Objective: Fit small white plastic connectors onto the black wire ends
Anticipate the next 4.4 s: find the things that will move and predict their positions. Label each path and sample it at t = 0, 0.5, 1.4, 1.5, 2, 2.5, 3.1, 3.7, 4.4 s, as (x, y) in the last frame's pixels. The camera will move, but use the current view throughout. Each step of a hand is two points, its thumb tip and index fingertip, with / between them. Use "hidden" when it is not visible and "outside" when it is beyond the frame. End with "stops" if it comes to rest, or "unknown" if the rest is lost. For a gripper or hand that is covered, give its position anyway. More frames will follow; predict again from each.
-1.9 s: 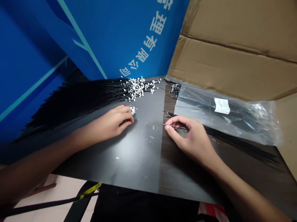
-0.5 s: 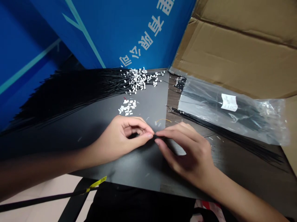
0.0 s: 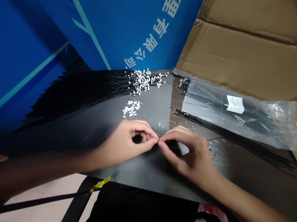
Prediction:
thin black wire: (179, 142) (184, 136) (185, 136) (185, 137) (188, 143) (188, 143) (184, 146) stops
small white plastic connector: hidden hidden hidden hidden (156, 137) (156, 137) (156, 141) (157, 143) (158, 144)
left hand: (157, 140)/(159, 144) (134, 113)/(136, 114) (135, 118)/(136, 122) (139, 122)/(140, 126) (154, 139)/(162, 139) (154, 137)/(165, 139) (155, 147)/(157, 142) (155, 147)/(159, 144) (158, 145)/(158, 146)
right hand: (161, 143)/(159, 147) (167, 133)/(165, 138) (166, 135)/(165, 139) (165, 136)/(164, 140) (161, 145)/(161, 150) (161, 144)/(161, 149) (161, 148)/(159, 151) (161, 149)/(160, 152) (162, 152)/(160, 154)

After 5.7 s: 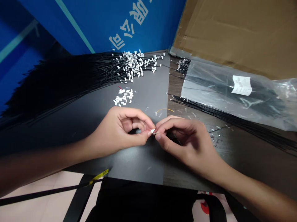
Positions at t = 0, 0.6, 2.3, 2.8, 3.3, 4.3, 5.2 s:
thin black wire: hidden hidden hidden hidden hidden (204, 105) (187, 129)
right hand: (156, 140)/(157, 143) (157, 140)/(157, 142) (154, 138)/(153, 141) (192, 101)/(186, 102) (196, 96)/(189, 98) (187, 99)/(181, 101) (163, 131)/(160, 130)

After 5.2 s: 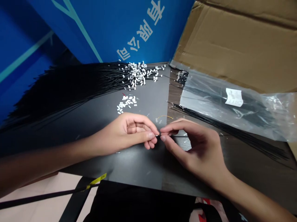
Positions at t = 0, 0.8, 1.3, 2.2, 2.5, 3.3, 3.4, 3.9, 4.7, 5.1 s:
thin black wire: (185, 136) (184, 139) (184, 139) (183, 141) (182, 143) (182, 144) (182, 144) (182, 145) (181, 144) (181, 143)
left hand: (158, 137)/(159, 138) (156, 142)/(157, 139) (157, 139)/(161, 133) (158, 140)/(159, 136) (157, 140)/(156, 136) (159, 143)/(159, 142) (159, 143)/(160, 142) (154, 143)/(161, 147) stops
right hand: (163, 137)/(161, 136) (162, 138)/(158, 138) (163, 139)/(164, 143) (162, 142)/(161, 143) (162, 144)/(162, 145) (161, 144)/(159, 147) (161, 144)/(160, 147) (160, 146)/(160, 150) (157, 147)/(160, 150) (154, 148)/(160, 151)

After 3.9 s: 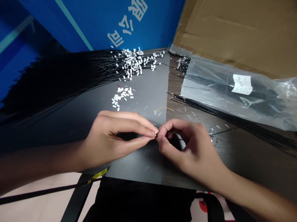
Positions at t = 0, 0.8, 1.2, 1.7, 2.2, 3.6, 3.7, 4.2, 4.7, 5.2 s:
thin black wire: (182, 139) (182, 137) (182, 136) (181, 135) (179, 135) stops
left hand: (151, 137)/(158, 141) (152, 138)/(158, 141) (153, 139)/(160, 141) (155, 135)/(161, 137) (152, 133)/(158, 135) (152, 135)/(157, 137) (151, 136)/(157, 138) (152, 136)/(157, 139) (154, 135)/(159, 138) (154, 136)/(156, 128)
right hand: (158, 141)/(158, 144) (155, 141)/(158, 145) (151, 143)/(158, 146) (154, 136)/(158, 139) (159, 131)/(159, 136) (161, 133)/(157, 137) (161, 134)/(157, 138) (161, 133)/(158, 139) (161, 134)/(158, 139) (159, 133)/(156, 136)

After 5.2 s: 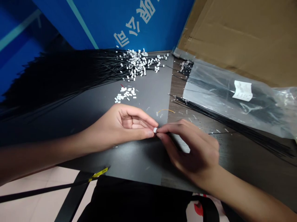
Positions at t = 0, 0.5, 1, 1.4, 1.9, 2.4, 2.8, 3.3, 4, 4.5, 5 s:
small white plastic connector: (155, 130) (152, 131) (153, 128) (154, 126) (155, 122) (156, 126) (154, 128) (152, 128) (157, 126) (157, 127) (157, 128)
left hand: (157, 137)/(159, 129) (153, 138)/(152, 134) (152, 140)/(152, 135) (154, 133)/(154, 131) (157, 128)/(157, 123) (156, 134)/(161, 127) (154, 138)/(158, 130) (152, 136)/(153, 130) (156, 131)/(161, 125) (156, 132)/(159, 128) (156, 133)/(160, 129)
right hand: (162, 134)/(159, 136) (161, 137)/(158, 138) (159, 136)/(155, 140) (154, 135)/(154, 137) (158, 132)/(160, 137) (158, 137)/(159, 137) (160, 137)/(158, 138) (159, 138)/(158, 138) (161, 134)/(162, 134) (159, 134)/(161, 134) (158, 136)/(160, 138)

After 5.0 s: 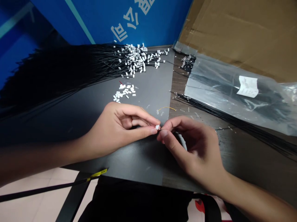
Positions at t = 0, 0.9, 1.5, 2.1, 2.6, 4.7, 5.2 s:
left hand: (157, 132)/(160, 128) (157, 132)/(160, 128) (156, 132)/(160, 128) (155, 134)/(161, 134) (154, 132)/(160, 132) (121, 73)/(124, 73) (116, 106)/(122, 114)
right hand: (159, 135)/(161, 138) (159, 133)/(162, 137) (159, 133)/(162, 136) (160, 137)/(161, 139) (158, 136)/(159, 139) (240, 75)/(230, 74) unknown

